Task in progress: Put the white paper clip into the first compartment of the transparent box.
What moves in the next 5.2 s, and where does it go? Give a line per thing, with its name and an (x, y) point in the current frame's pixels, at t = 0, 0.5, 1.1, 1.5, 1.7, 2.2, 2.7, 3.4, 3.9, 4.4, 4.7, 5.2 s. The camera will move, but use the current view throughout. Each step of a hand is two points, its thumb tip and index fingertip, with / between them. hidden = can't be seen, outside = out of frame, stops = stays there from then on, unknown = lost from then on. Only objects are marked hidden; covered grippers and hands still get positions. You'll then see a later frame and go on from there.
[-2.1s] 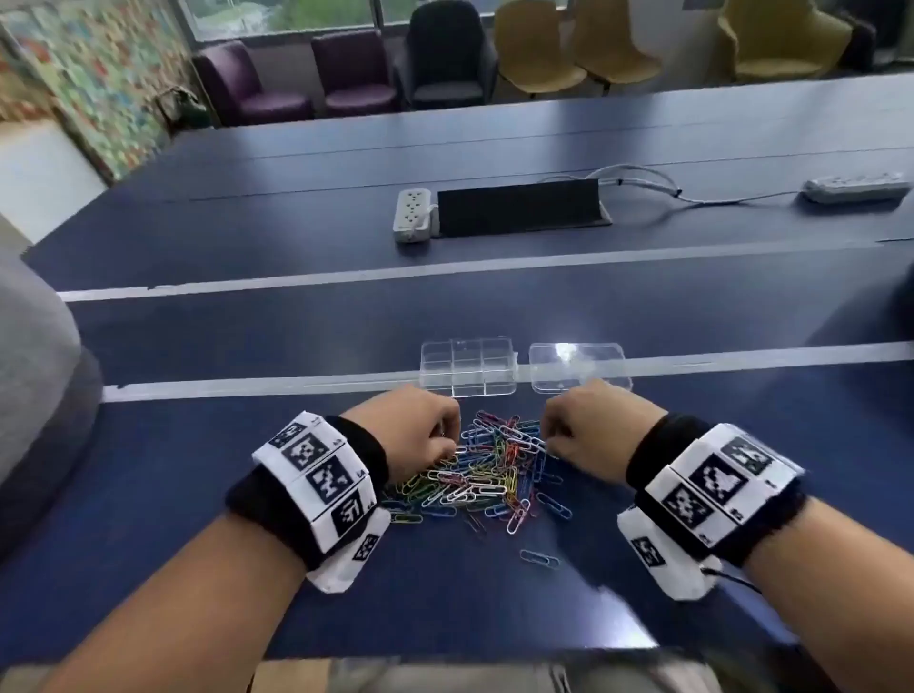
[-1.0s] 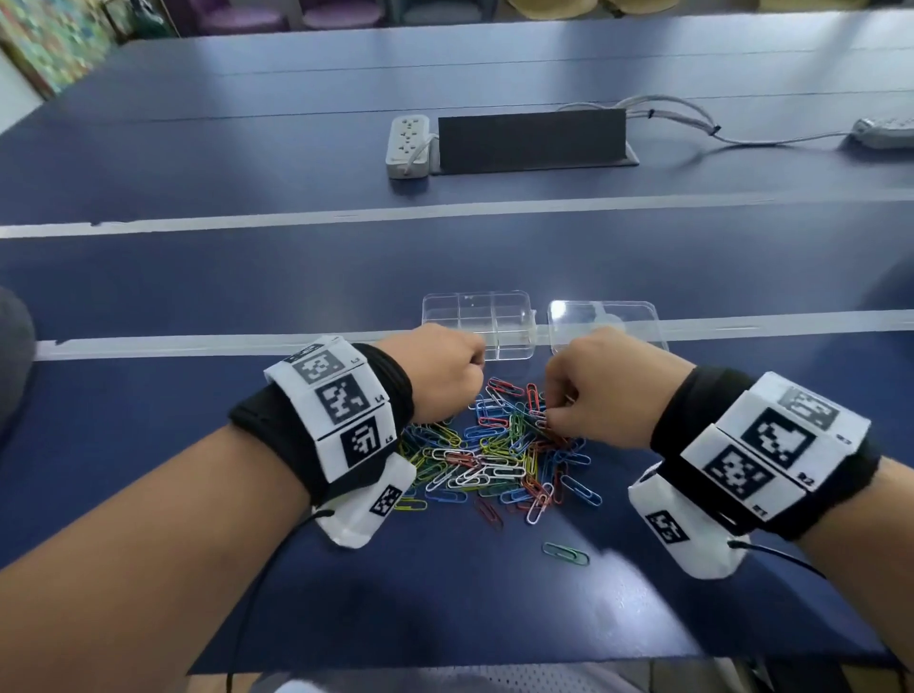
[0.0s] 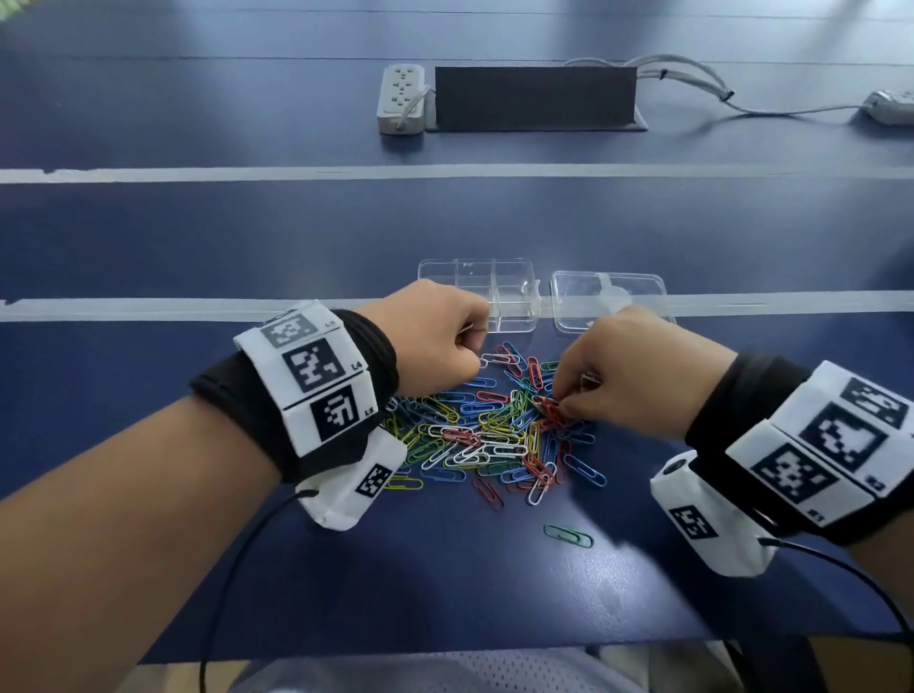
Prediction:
small bunch of white paper clips: (588, 380) (589, 334) (435, 316) stops
left hand: (463, 348)/(470, 354) (435, 275)/(450, 282) (400, 303)/(417, 270) (405, 318)/(417, 303) (406, 339)/(409, 338) (384, 402)/(386, 392) (377, 419)/(359, 396) (400, 377)/(407, 403) (450, 443)/(436, 435) (434, 415)/(437, 433) (442, 389)/(415, 419) (432, 363)/(416, 377)
right hand: (551, 395)/(541, 398) (563, 364)/(569, 363) (429, 283)/(424, 274) (416, 268)/(412, 262) (449, 265)/(442, 275) (484, 354)/(497, 347) (482, 372)/(450, 374) (510, 431)/(511, 446) (498, 425)/(454, 435) (496, 447)/(482, 459) (495, 455)/(490, 468) (457, 282)/(449, 287)

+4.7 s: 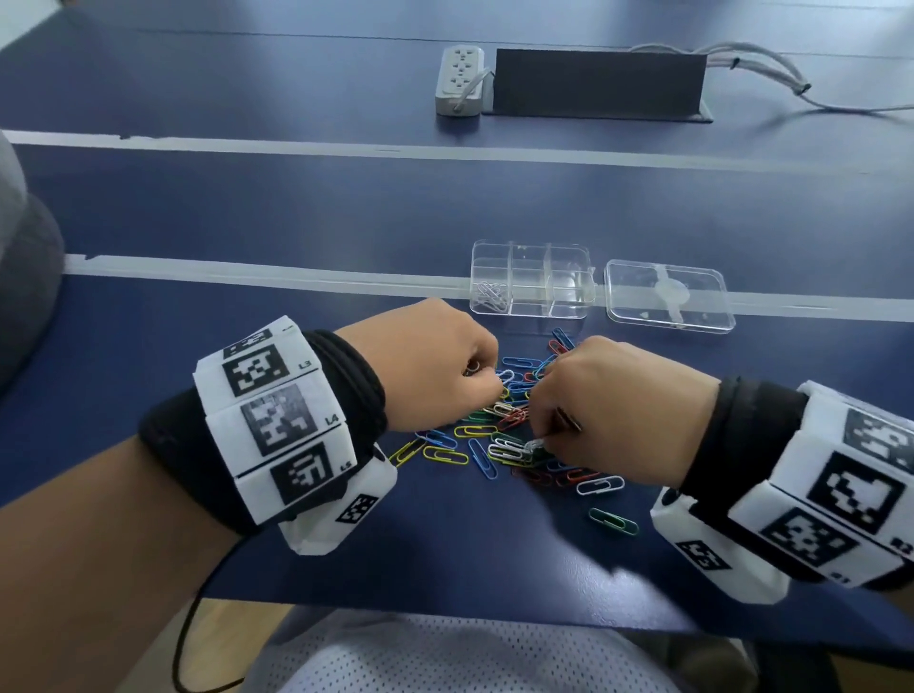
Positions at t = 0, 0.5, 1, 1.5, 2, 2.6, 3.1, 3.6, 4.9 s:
left hand: (497, 366)/(471, 393) (489, 340)/(473, 352) (483, 264)/(477, 270) (486, 262)/(515, 254) (473, 269)/(479, 258) (492, 279)/(492, 283) (531, 404)/(518, 396) (518, 395)/(514, 406) (501, 398)/(483, 401)
right hand: (546, 435)/(539, 449) (518, 262)/(508, 267) (508, 250)/(487, 257) (538, 252)/(485, 248) (517, 245)/(467, 213) (595, 495)/(573, 485) (606, 399)/(577, 409) (576, 416)/(589, 418) (584, 420)/(609, 421)

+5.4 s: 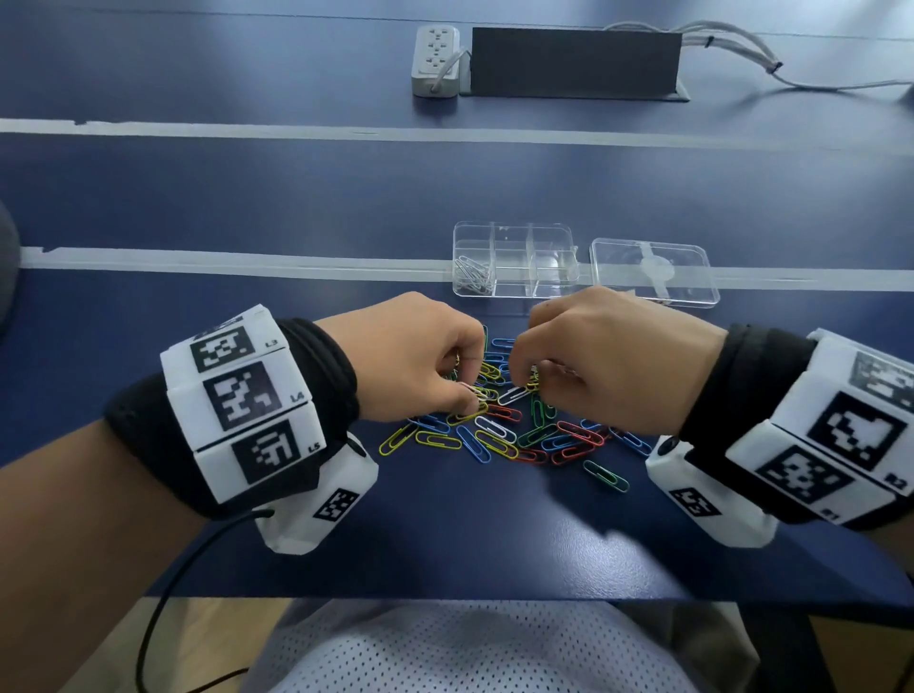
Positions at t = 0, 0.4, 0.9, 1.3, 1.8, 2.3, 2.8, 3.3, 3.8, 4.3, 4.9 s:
left hand: (489, 399)/(466, 384) (493, 390)/(472, 383) (485, 377)/(468, 376) (481, 401)/(488, 389) (523, 415)/(494, 410) (508, 404)/(508, 406) (499, 427)/(488, 427) (454, 258)/(452, 254) (483, 251)/(475, 245) (483, 212)/(502, 194) (459, 228)/(491, 191)
right hand: (533, 370)/(495, 377) (501, 385)/(494, 384) (506, 387)/(516, 381) (516, 372)/(530, 379) (559, 337)/(523, 342) (559, 357)/(518, 374) (519, 281)/(479, 290) (459, 233)/(466, 245) (508, 235)/(474, 242) (518, 252)/(486, 254) (474, 234)/(480, 219)

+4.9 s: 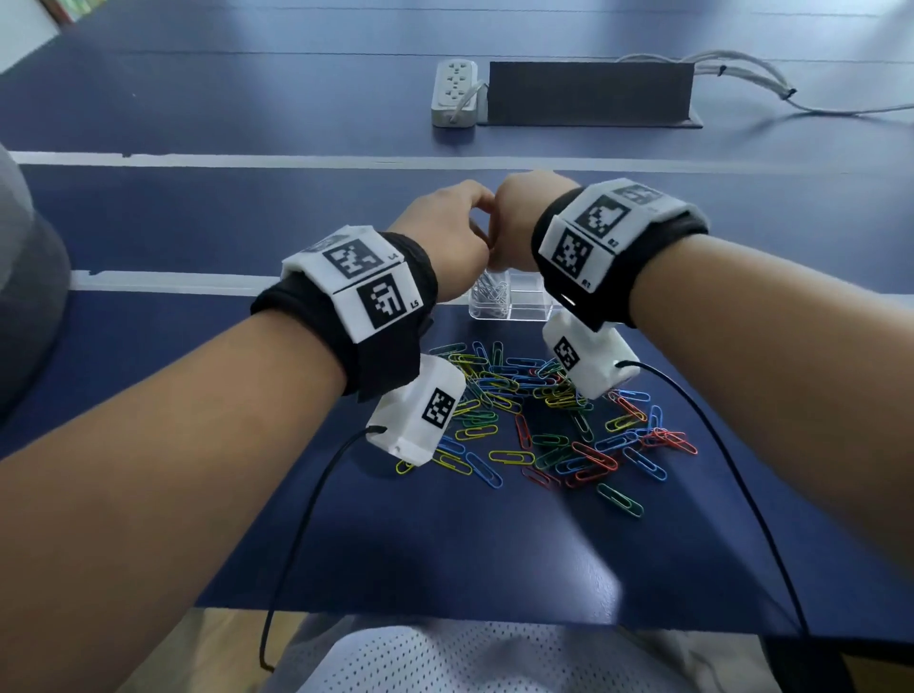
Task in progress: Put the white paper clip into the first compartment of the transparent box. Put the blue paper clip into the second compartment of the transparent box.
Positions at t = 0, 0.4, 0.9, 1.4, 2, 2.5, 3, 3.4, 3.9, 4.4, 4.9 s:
left hand: (477, 254)/(508, 218) (483, 261)/(492, 199) (473, 266)/(484, 202) (490, 307)/(495, 306) (525, 365)/(515, 357) (552, 381)/(544, 370) (528, 342)/(548, 333) (538, 324)/(544, 343) (544, 359)/(536, 363) (544, 340)/(544, 357) (537, 372)/(535, 381)
right hand: (491, 259)/(497, 245) (492, 254)/(496, 236) (493, 265)/(510, 269) (502, 322)/(508, 320) (542, 341)/(532, 347) (607, 336)/(569, 353) (560, 367)/(595, 372) (605, 341)/(593, 371) (580, 359)/(607, 375) (630, 306)/(628, 325) (632, 362)/(639, 372)

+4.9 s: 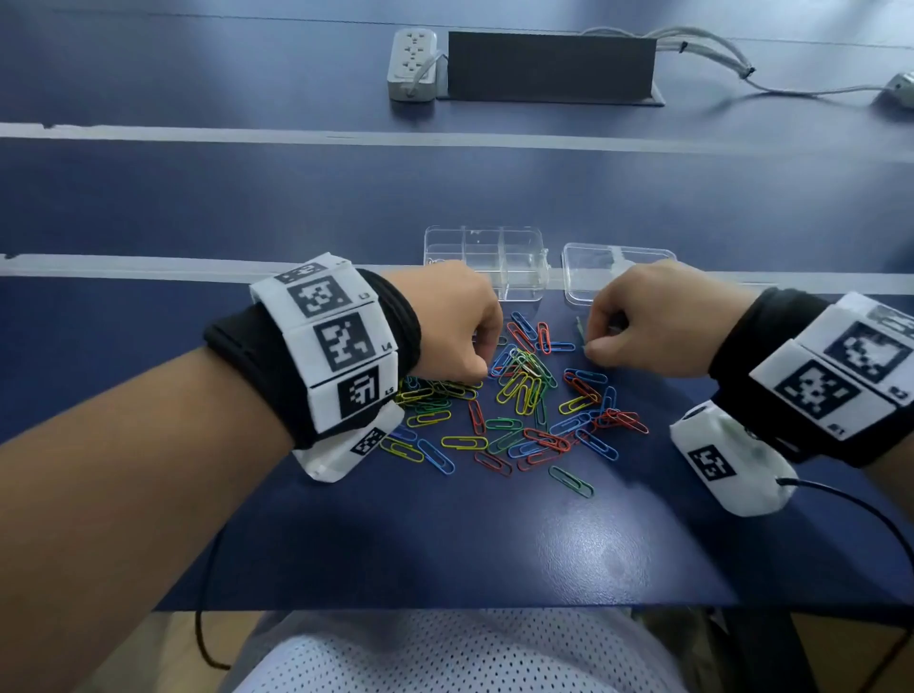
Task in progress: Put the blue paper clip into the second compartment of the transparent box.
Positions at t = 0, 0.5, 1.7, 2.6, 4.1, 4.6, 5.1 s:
small bunch of blue paper clips: (617, 321) (549, 266) (482, 274) stops
left hand: (489, 355)/(488, 364) (487, 256)/(499, 256) (450, 227)/(480, 193) (433, 328)/(436, 324) (446, 311)/(450, 329) (465, 369)/(452, 353) (465, 331)/(461, 345)
right hand: (584, 343)/(592, 353) (545, 251)/(524, 267) (489, 220)/(474, 222) (542, 302)/(544, 306) (610, 343)/(581, 366) (584, 377)/(572, 369) (619, 346)/(591, 364)

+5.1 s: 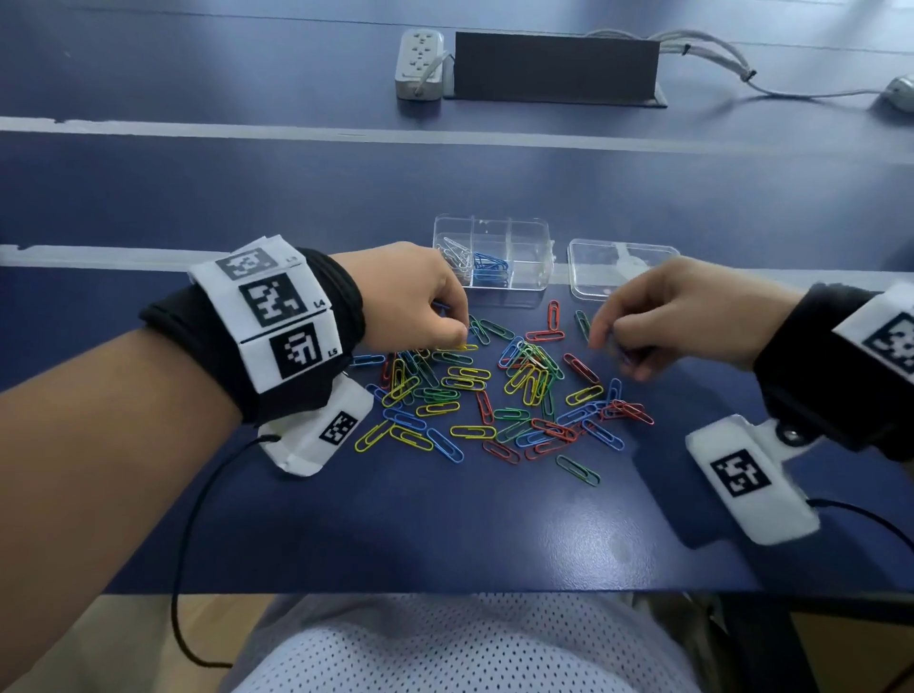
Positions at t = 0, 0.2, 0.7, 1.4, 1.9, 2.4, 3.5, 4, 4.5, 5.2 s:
small bunch of blue paper clips: (628, 351) (631, 357) (630, 359) (527, 238) (478, 270) stops
left hand: (473, 323)/(468, 337) (463, 306)/(453, 332) (489, 249)/(473, 268) (486, 233)/(515, 214) (448, 246)/(457, 228) (410, 334)/(405, 325) (367, 305)/(368, 317) (374, 363)/(370, 357) (386, 316)/(390, 338) (395, 398)/(389, 383)
right hand: (623, 338)/(596, 356) (597, 349)/(607, 361) (604, 392)/(595, 388) (524, 227)/(508, 238) (491, 227)/(467, 228) (483, 263)/(461, 269) (511, 330)/(492, 340) (502, 319)/(473, 332) (486, 306)/(476, 293) (506, 299)/(474, 302)

